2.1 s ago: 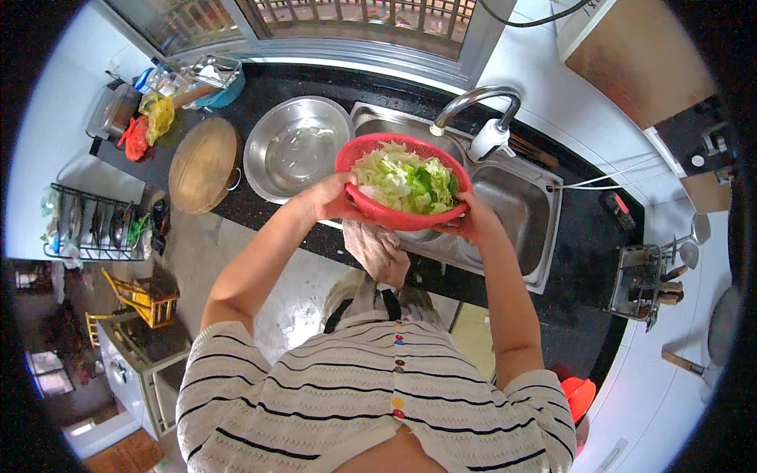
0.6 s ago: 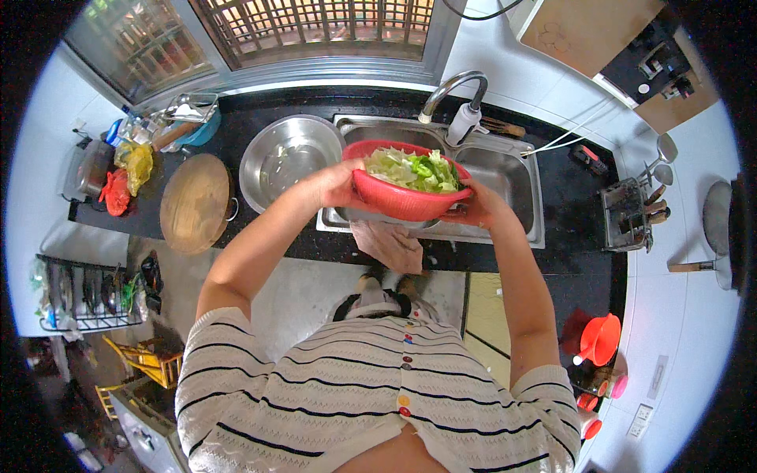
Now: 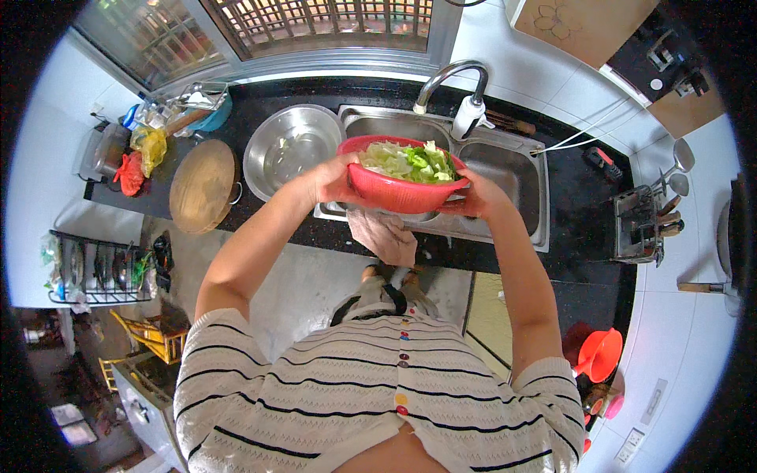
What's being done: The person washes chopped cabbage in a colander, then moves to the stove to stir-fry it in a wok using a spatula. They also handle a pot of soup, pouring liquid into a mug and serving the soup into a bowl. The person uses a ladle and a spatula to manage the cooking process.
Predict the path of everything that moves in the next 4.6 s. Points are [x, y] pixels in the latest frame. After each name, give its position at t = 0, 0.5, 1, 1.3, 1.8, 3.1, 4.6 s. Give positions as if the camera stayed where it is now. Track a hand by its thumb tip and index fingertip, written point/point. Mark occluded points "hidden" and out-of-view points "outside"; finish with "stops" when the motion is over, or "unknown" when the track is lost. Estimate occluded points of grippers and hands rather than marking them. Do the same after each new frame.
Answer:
red colander of chopped cabbage: [403, 174] [405, 171] [405, 173] [406, 159] [400, 194] [440, 197] [601, 349]
red plastic water scoop: [600, 355] [600, 355] [600, 355] [600, 355] [600, 355] [600, 355] [572, 360]
left hand: [365, 159]/[380, 161] [365, 157]/[381, 158] [366, 159]/[381, 160] [361, 167]/[373, 162] [360, 203]/[371, 203] [393, 190]/[401, 191] [612, 321]/[606, 324]
right hand: [457, 170]/[447, 174] [460, 165]/[451, 166] [459, 168]/[450, 170] [460, 169]/[452, 165] [448, 210]/[444, 205] [475, 239]/[478, 228] [575, 357]/[570, 352]

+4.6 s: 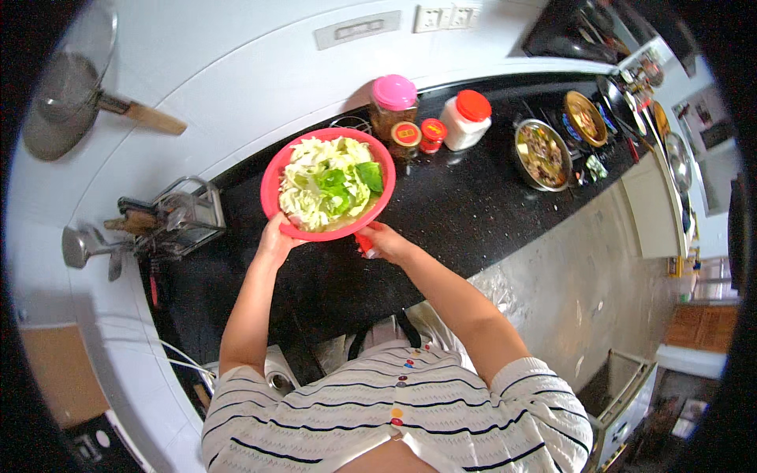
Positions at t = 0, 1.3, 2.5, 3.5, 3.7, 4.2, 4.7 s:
red colander of chopped cabbage: [328, 183] [525, 223] [457, 184] [514, 181] stops
red plastic water scoop: [361, 240] [561, 262] [509, 217] [533, 190] stops
green and white checked cloth: [595, 168] [595, 168] [595, 168] [585, 162] [579, 165] [564, 175] [565, 150]
metal spatula with wooden handle: hidden [637, 135] [637, 135] [636, 127] [639, 126] [664, 137] [660, 145]
left hand: [285, 219]/[295, 209] [511, 250]/[511, 242] [465, 215]/[455, 208] [586, 177]/[585, 164] [580, 179]/[581, 169] [557, 166]/[550, 166] [560, 141]/[551, 143]
right hand: [356, 226]/[353, 226] [548, 266]/[547, 261] [506, 228]/[497, 210] [634, 136]/[632, 139] [637, 132]/[635, 133] [652, 142]/[653, 139] [642, 161]/[643, 159]

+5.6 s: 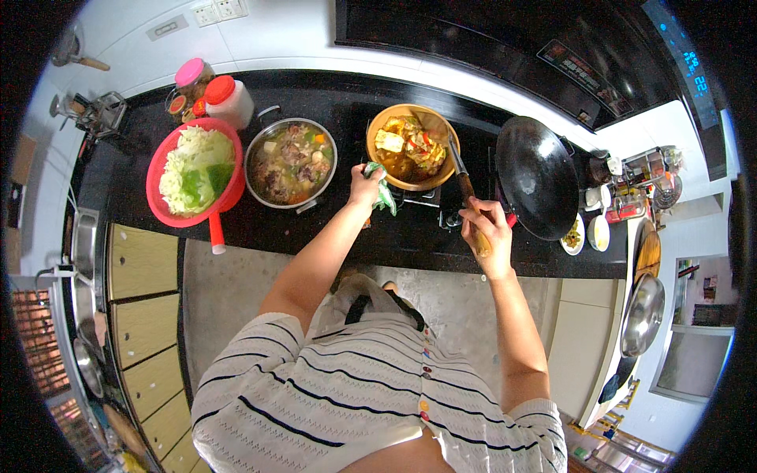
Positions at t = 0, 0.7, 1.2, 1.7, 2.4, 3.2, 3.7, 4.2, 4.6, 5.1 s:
green and white checked cloth: [381, 188] [379, 188] [369, 204] [364, 212] [362, 214] [373, 187] stops
metal spatula with wooden handle: [464, 181] [444, 210] [476, 174] [473, 173] [480, 173] [472, 181] [476, 185] [455, 182] [440, 187] [448, 165]
left hand: [381, 167]/[368, 166] [380, 167]/[365, 168] [367, 212]/[365, 199] [358, 229]/[369, 214] [358, 225]/[362, 212] [371, 178]/[361, 170] stops
right hand: [467, 224]/[467, 216] [456, 273]/[451, 257] [482, 222]/[479, 211] [510, 206]/[505, 202] [497, 207]/[496, 197] [505, 222]/[505, 217] [503, 234]/[504, 228] [474, 230]/[474, 223] [464, 248]/[462, 237] [462, 228]/[459, 217]

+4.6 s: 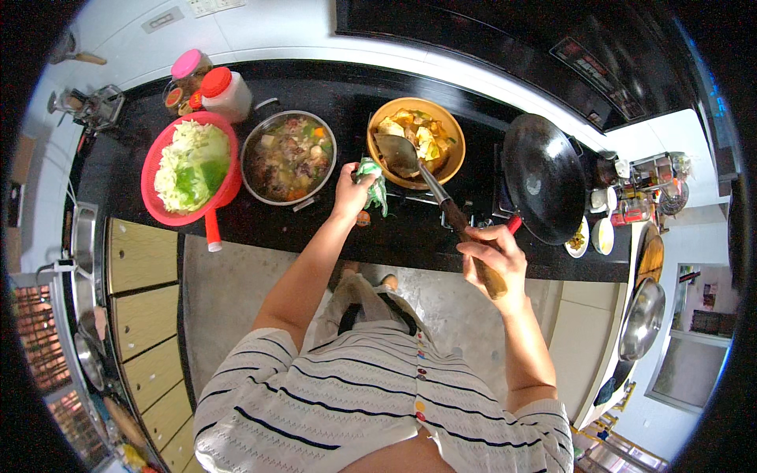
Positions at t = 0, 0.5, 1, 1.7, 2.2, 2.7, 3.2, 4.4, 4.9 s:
metal spatula with wooden handle: [444, 199] [454, 173] [454, 183] [451, 174] [458, 177] [478, 177] [480, 169] [465, 171] [460, 173]
right hand: [467, 255]/[465, 245] [465, 233]/[463, 223] [476, 247]/[473, 239] [459, 229]/[457, 220] [472, 225]/[474, 219] [519, 215]/[515, 209] [514, 210]/[511, 205] [508, 202]/[502, 197] [491, 208]/[488, 204]

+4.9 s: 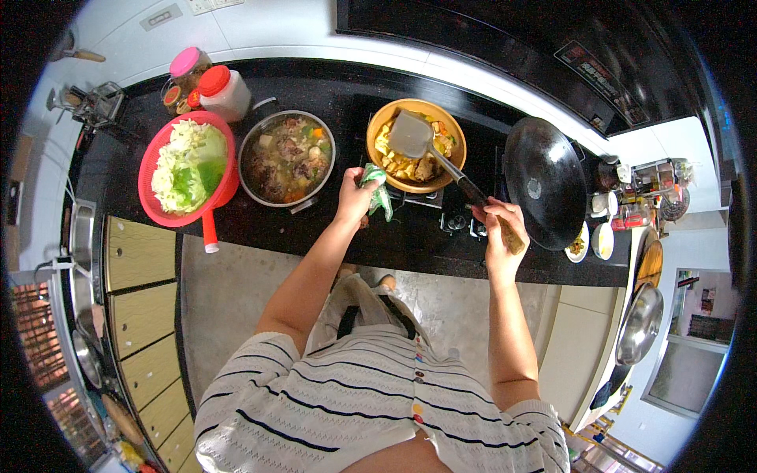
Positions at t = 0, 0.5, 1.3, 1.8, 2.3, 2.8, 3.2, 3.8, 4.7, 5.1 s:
green and white checked cloth: [377, 190] [377, 191] [373, 207] [372, 208] stops
metal spatula with wooden handle: [459, 177] [456, 178] [472, 190] [464, 194] [590, 245] [602, 251] [589, 238] [590, 227] [595, 228] [577, 239]
left hand: [376, 179]/[367, 171] [375, 179]/[364, 171] [364, 229]/[370, 208] [359, 222]/[347, 194] [425, 241]/[441, 222] [492, 244]/[497, 226] stops
right hand: [490, 213]/[488, 210] [474, 220]/[477, 214] [466, 246]/[467, 236] [451, 256]/[454, 246] [570, 284]/[571, 283] [607, 245]/[608, 244] [595, 233]/[595, 233] [596, 218]/[596, 218] [598, 216]/[599, 217] [586, 236]/[587, 236]

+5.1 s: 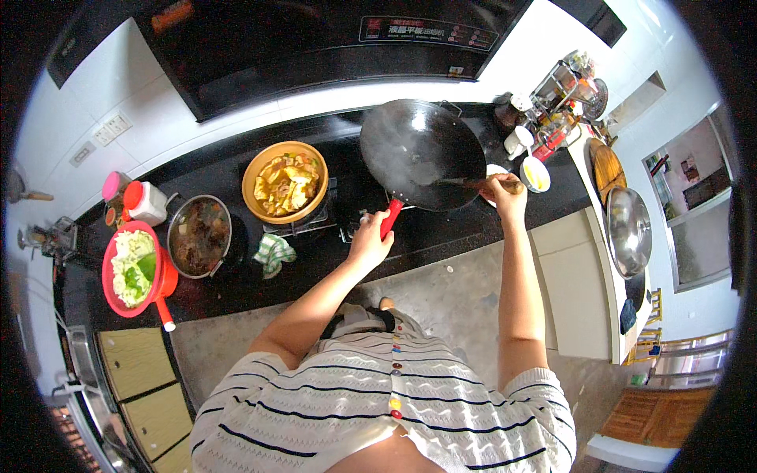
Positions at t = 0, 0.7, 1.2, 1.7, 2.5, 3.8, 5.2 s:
metal spatula with wooden handle: [466, 183] [448, 175] [442, 158] [417, 199] [416, 208] [351, 223] [351, 223]
white patterned cup: [519, 103] [519, 103] [519, 103] [519, 103] [519, 103] [519, 103] [488, 94]
dark brown oil jar: [506, 116] [506, 116] [506, 116] [506, 116] [506, 116] [506, 116] [465, 128]
left hand: [391, 232]/[385, 212] [392, 236]/[386, 212] [378, 224]/[376, 211] [382, 223]/[360, 217] [380, 222]/[366, 209] [479, 173]/[481, 166] [477, 101]/[478, 112]
right hand: [486, 176]/[488, 176] [469, 179]/[473, 177] [456, 188]/[445, 179] [458, 242]/[446, 233] [457, 250]/[448, 241] [509, 139]/[512, 134] [471, 117]/[469, 120]

